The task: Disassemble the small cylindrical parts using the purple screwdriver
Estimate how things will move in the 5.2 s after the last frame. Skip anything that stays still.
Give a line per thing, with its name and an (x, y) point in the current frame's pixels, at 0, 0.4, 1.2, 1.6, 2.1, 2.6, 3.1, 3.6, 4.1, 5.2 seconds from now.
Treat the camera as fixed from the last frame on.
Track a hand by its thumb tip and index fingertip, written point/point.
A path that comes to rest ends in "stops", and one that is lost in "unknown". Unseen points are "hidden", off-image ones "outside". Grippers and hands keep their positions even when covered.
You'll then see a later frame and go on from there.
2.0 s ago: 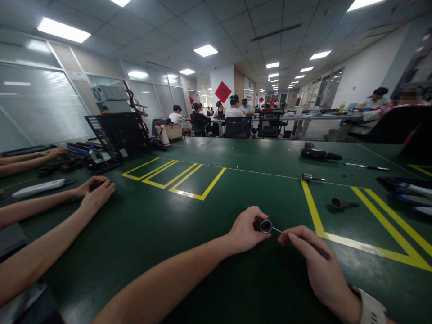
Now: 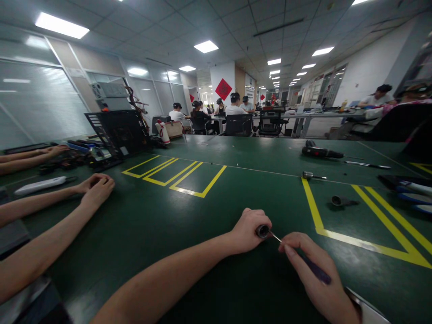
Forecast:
purple screwdriver: (302, 257) (302, 253) (300, 243) (297, 252) (300, 241) (299, 241) (297, 249) (299, 246) (298, 240) (299, 248)
right hand: (287, 246)/(284, 255) (284, 243)/(282, 255) (288, 235)/(283, 245) (281, 243)/(279, 252) (288, 232)/(283, 242) (288, 232)/(283, 242) (281, 240)/(277, 250) (284, 236)/(279, 246) (289, 232)/(283, 240) (283, 240)/(280, 251)

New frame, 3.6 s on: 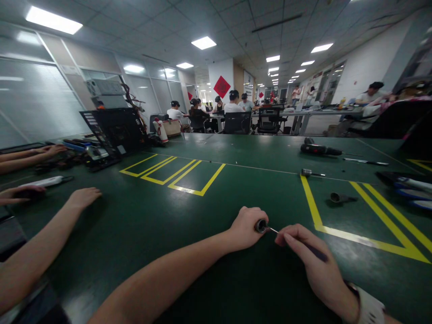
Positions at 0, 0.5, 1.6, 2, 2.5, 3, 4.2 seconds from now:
right hand: (283, 233)/(278, 243) (288, 229)/(282, 238) (282, 237)/(279, 249) (289, 229)/(285, 237) (284, 237)/(278, 247) (285, 236)/(281, 247) (292, 228)/(287, 237)

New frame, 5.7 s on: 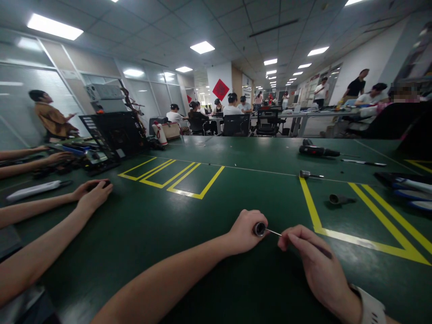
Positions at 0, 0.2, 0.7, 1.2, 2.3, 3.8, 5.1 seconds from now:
right hand: (288, 234)/(283, 244) (283, 237)/(280, 249) (287, 234)/(283, 244) (288, 231)/(285, 241) (286, 241)/(284, 256) (284, 239)/(283, 254) (289, 232)/(284, 242)

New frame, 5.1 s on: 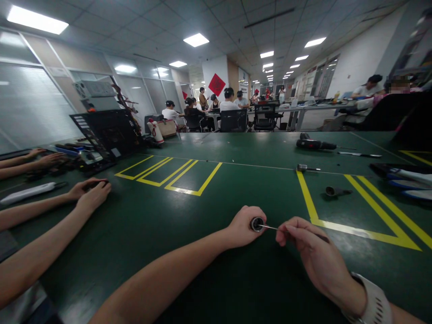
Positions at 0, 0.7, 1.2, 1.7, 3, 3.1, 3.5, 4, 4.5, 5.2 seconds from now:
right hand: (286, 224)/(281, 235) (285, 223)/(281, 232) (281, 227)/(278, 238) (280, 228)/(278, 240) (285, 224)/(280, 233) (285, 226)/(280, 235) (282, 232)/(276, 241) (282, 222)/(276, 229) (280, 227)/(275, 234) (282, 234)/(276, 241)

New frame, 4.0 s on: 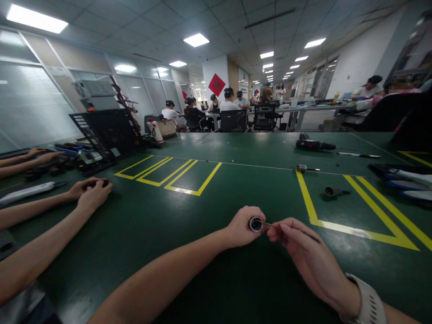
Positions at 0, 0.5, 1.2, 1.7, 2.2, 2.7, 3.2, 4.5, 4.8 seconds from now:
purple screwdriver: (291, 232) (292, 235) (294, 240) (294, 242) (293, 231) (294, 232) (293, 230) (298, 235) (299, 235)
dark cylindrical part with shaft: (255, 224) (256, 225) (255, 226) (257, 223) (256, 222) (256, 221) (256, 223) (252, 217) (249, 213)
left hand: (269, 229)/(262, 228) (269, 230)/(263, 228) (271, 232)/(263, 230) (272, 233)/(266, 224) (268, 229)/(263, 225) (269, 229)/(264, 223) (268, 230)/(264, 225) (268, 223)/(261, 218) (265, 218)/(258, 213)
right hand: (281, 222)/(274, 229) (279, 227)/(273, 234) (281, 234)/(275, 241) (276, 237)/(275, 248) (283, 224)/(280, 232) (284, 224)/(279, 231) (281, 222)/(279, 230) (286, 228)/(278, 233) (291, 231)/(281, 229)

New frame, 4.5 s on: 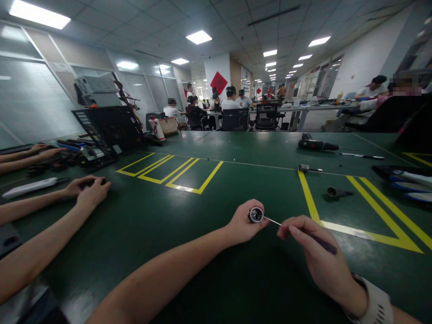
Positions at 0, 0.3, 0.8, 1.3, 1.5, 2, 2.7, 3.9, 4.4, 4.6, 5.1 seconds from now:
purple screwdriver: (301, 234) (302, 234) (289, 238) (299, 229) (342, 191) (400, 208) hidden (299, 243) (265, 302) (254, 304) (230, 307)
dark cylindrical part with shaft: (256, 215) (252, 211) (266, 229) (274, 219) (305, 187) (385, 207) (344, 191) stops
dark cylindrical part with shaft: (335, 193) (335, 193) (335, 193) (335, 193) (335, 193) (335, 193) (330, 191) (272, 241) (281, 238) (283, 239) (262, 211)
left hand: (270, 222)/(263, 216) (268, 217)/(260, 212) (272, 244)/(276, 215) (267, 233)/(274, 203) (266, 225)/(267, 199) (269, 233)/(275, 207) (269, 235)/(276, 208) (279, 253)/(291, 228) (279, 252)/(291, 242) (278, 251)/(290, 252) (267, 220)/(257, 205)
right hand: (289, 227)/(281, 232) (294, 230)/(284, 228) (274, 246)/(271, 238) (286, 233)/(282, 227) (319, 193)/(327, 190) (379, 205)/(392, 207) (322, 188)/(328, 188) (289, 249)/(289, 248) outside unknown

